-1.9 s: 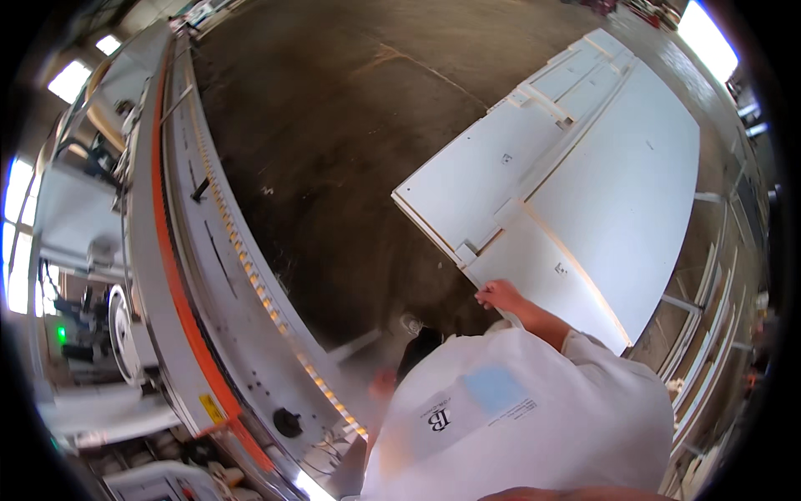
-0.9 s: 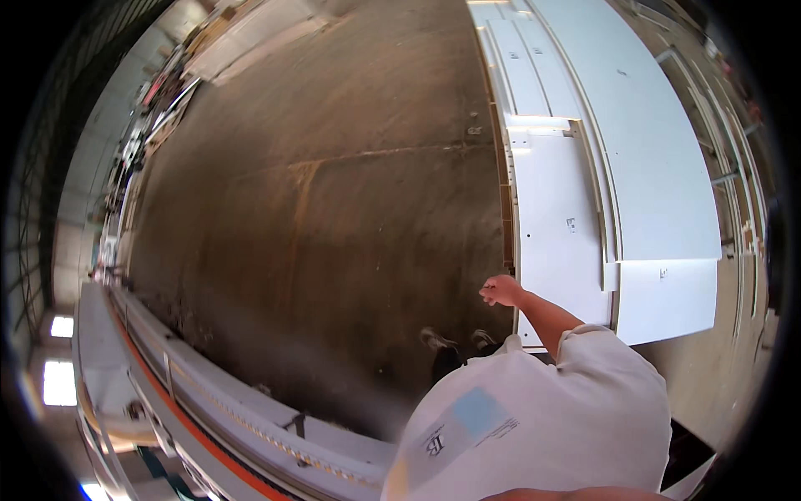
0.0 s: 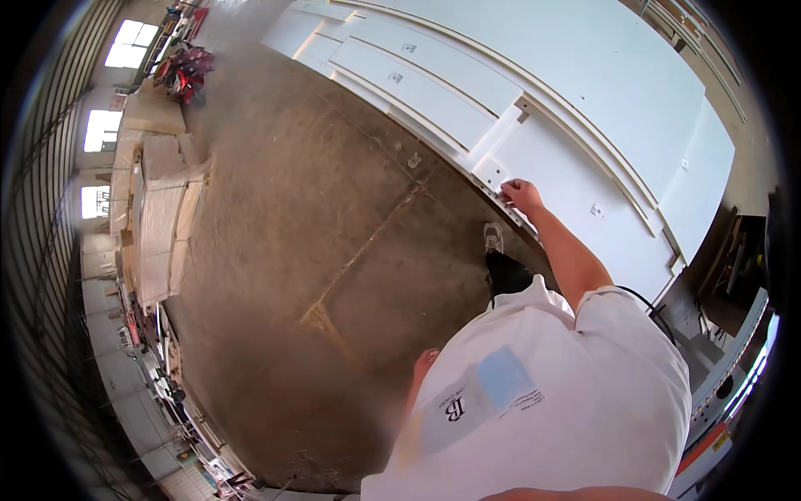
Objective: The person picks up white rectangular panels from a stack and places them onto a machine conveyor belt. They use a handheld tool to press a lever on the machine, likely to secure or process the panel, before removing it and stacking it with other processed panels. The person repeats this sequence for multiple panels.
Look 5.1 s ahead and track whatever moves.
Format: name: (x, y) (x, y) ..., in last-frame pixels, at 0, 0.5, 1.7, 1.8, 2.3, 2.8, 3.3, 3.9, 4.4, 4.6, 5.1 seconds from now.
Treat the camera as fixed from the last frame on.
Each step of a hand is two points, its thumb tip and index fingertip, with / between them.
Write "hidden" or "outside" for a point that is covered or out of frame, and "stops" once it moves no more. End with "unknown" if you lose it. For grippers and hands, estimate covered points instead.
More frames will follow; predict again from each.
pair of narrow white panels: (405, 80) (405, 80) (428, 57) (428, 56) (444, 79) (569, 115) (636, 113) (628, 86) stops
left hand: (434, 355)/(433, 349) (402, 218)/(407, 223) (409, 134)/(410, 142) (406, 142)/(409, 149) (405, 81)/(424, 90) (552, 126)/(554, 142) (501, 175)/(499, 183) (370, 118)/(369, 121) (379, 108)/(379, 114) (377, 113)/(378, 118) (392, 131)/(395, 138)
right hand: (502, 185)/(501, 190) (478, 143)/(483, 150) (508, 121)/(519, 137) (505, 118)/(514, 134) (501, 153)/(509, 155) (550, 264)/(554, 263) (598, 203)/(594, 203) (522, 202)/(519, 210) (450, 140)/(453, 146) (439, 144)/(443, 150) (441, 141)/(448, 148)

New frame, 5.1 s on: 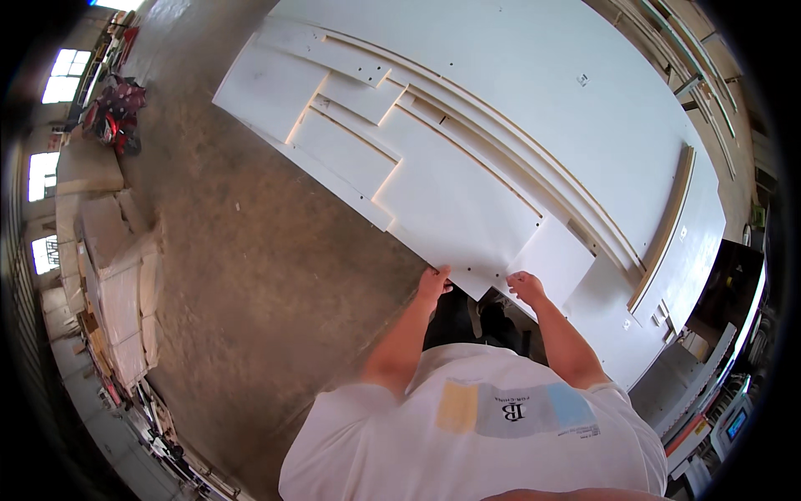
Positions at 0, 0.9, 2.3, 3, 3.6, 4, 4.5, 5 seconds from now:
squarish white panel: (267, 91) (267, 91) (262, 96) (254, 111) (561, 172) (628, 190) (637, 189) (637, 189)
short white strip with holes: (320, 53) (320, 53) (300, 57) (486, 91) (650, 307) (648, 359) (675, 279) (693, 251)
left hand: (449, 267)/(450, 273) (309, 174)/(311, 179) (288, 146)/(287, 152) (250, 191)/(247, 180) (485, 206)/(485, 187) (595, 201)/(594, 186) (508, 264)/(516, 251) (412, 253)/(410, 248)
right hand: (507, 279)/(509, 281) (500, 260)/(496, 261) (357, 103)/(377, 79) (477, 227)/(512, 223) (568, 344)/(579, 355) (579, 376)/(584, 389) (643, 322)/(649, 333) (578, 254)/(577, 249)

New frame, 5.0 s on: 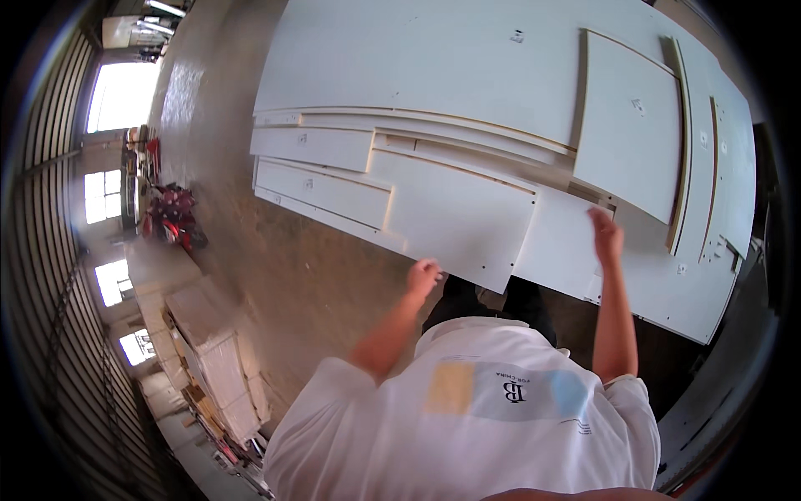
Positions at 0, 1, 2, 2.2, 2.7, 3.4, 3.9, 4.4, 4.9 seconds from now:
long narrow white strip: (323, 219) (297, 233) (511, 53) stops
narrow white panel: (322, 193) (322, 193) (322, 193) (322, 193) (310, 193) (309, 227) (340, 185) (356, 178) (436, 199)
narrow white panel: (310, 147) (310, 147) (310, 147) (310, 147) (308, 144) (314, 173) (335, 206) (351, 203) (416, 225)
left hand: (437, 267)/(437, 262) (362, 264)/(349, 267) (431, 219)/(426, 205) (383, 233)/(375, 236) (382, 233)/(380, 236) (357, 285)/(363, 289) (393, 268)/(396, 270) (348, 215)/(359, 211) (389, 213)/(411, 209)
right hand: (593, 216)/(592, 210) (373, 233)/(376, 213) (520, 165)/(534, 164) (464, 169)/(471, 164) (392, 132)/(401, 136) (400, 201)/(407, 202) (427, 230)/(424, 237) (451, 242)/(456, 236) (521, 296)/(522, 283)

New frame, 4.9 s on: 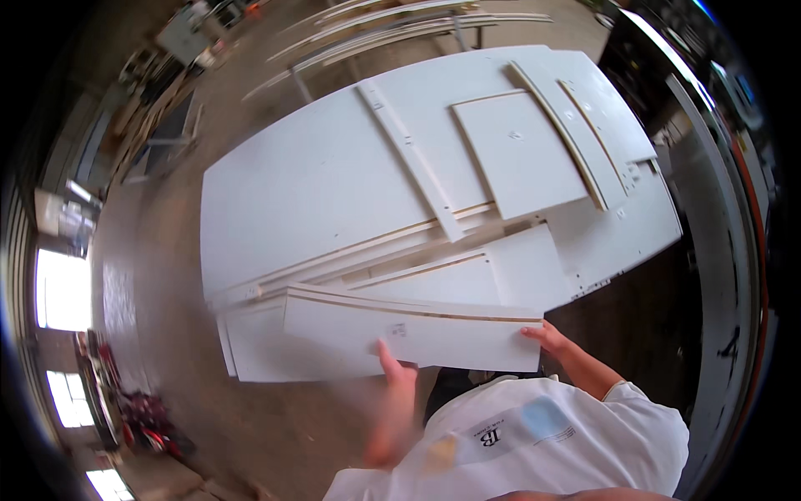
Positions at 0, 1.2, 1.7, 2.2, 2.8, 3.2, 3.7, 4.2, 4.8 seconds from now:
long wide white panel: (432, 287) (432, 287) (371, 334) (368, 322) (382, 330) (446, 299) (587, 218) (606, 176) (606, 176)
narrow white panel: (413, 304) (581, 152) (579, 132) (579, 132) (579, 132) (579, 132) hidden hidden hidden
narrow white panel: (408, 334) (576, 149) (573, 137) (573, 137) (573, 137) (573, 137) hidden hidden hidden
left hand: (379, 339)/(394, 327) (529, 322)/(528, 321) (455, 386)/(458, 387) (379, 379)/(386, 376) (373, 375)/(378, 365) (444, 353)/(450, 342) (555, 228)/(554, 226) (563, 246)/(561, 249) (455, 364)/(455, 364)
right hand: (524, 331)/(517, 324) (623, 212)/(616, 234) (509, 315)/(514, 319) (502, 312)/(508, 312) (542, 285)/(538, 306) (617, 315)/(608, 330) (644, 349)/(631, 346) (617, 291)/(615, 300) (590, 299)/(587, 302)

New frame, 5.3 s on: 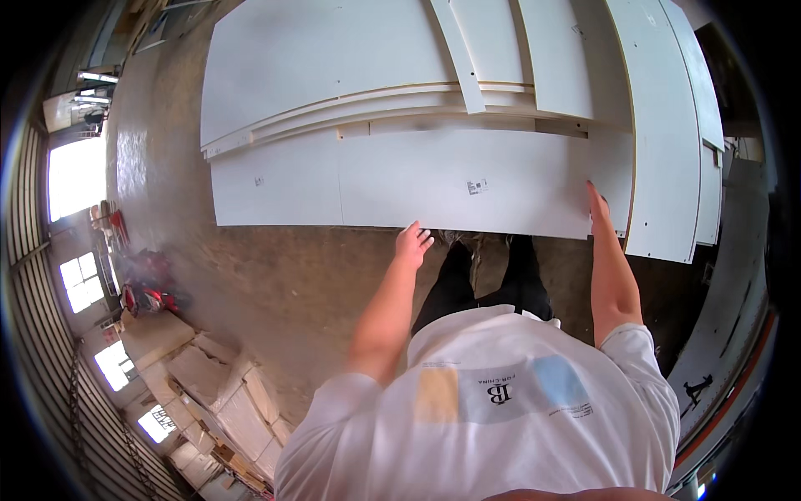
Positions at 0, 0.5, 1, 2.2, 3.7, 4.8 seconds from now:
medium long white panel: (466, 183) (555, 185) (674, 162) (651, 64) stops
wide white rectangular panel: (275, 184) (275, 184) (275, 184) (280, 184) (288, 195) (340, 198)
left hand: (417, 222)/(419, 222) (440, 206)/(445, 203) (614, 100)/(611, 98) (353, 216)/(351, 223) (326, 254)/(330, 253) (398, 252)/(409, 248)
right hand: (588, 184)/(588, 195) (647, 238)/(633, 247) (668, 286)/(659, 278) (522, 248)/(526, 242) (527, 263)/(525, 260) (461, 195)/(464, 206)

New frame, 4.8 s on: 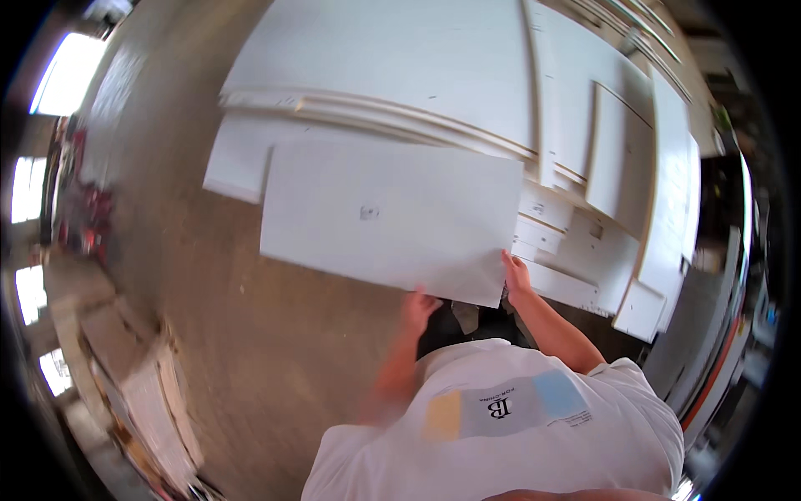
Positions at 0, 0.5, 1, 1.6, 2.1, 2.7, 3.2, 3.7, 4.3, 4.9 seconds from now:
wide white rectangular panel: (388, 215) (578, 285) (660, 384) (704, 407) (723, 394) (738, 367) (742, 324) (739, 294) (722, 262) (719, 253)
left hand: (419, 287)/(429, 286) (402, 295)/(412, 290) (549, 341)/(551, 329) (654, 349)/(650, 347) (683, 348)/(681, 349) (711, 325)/(709, 328) (724, 288)/(720, 292) (725, 257)/(723, 253) (737, 239)/(735, 236) (749, 268)/(747, 267)
right hand: (504, 252)/(498, 261) (585, 307)/(573, 322) (612, 397)/(597, 399) (629, 438)/(623, 433) (652, 432)/(649, 425) (679, 404)/(676, 398) (688, 370)/(685, 364) (695, 325)/(689, 319) (706, 250)/(701, 245) (717, 218)/(711, 218)

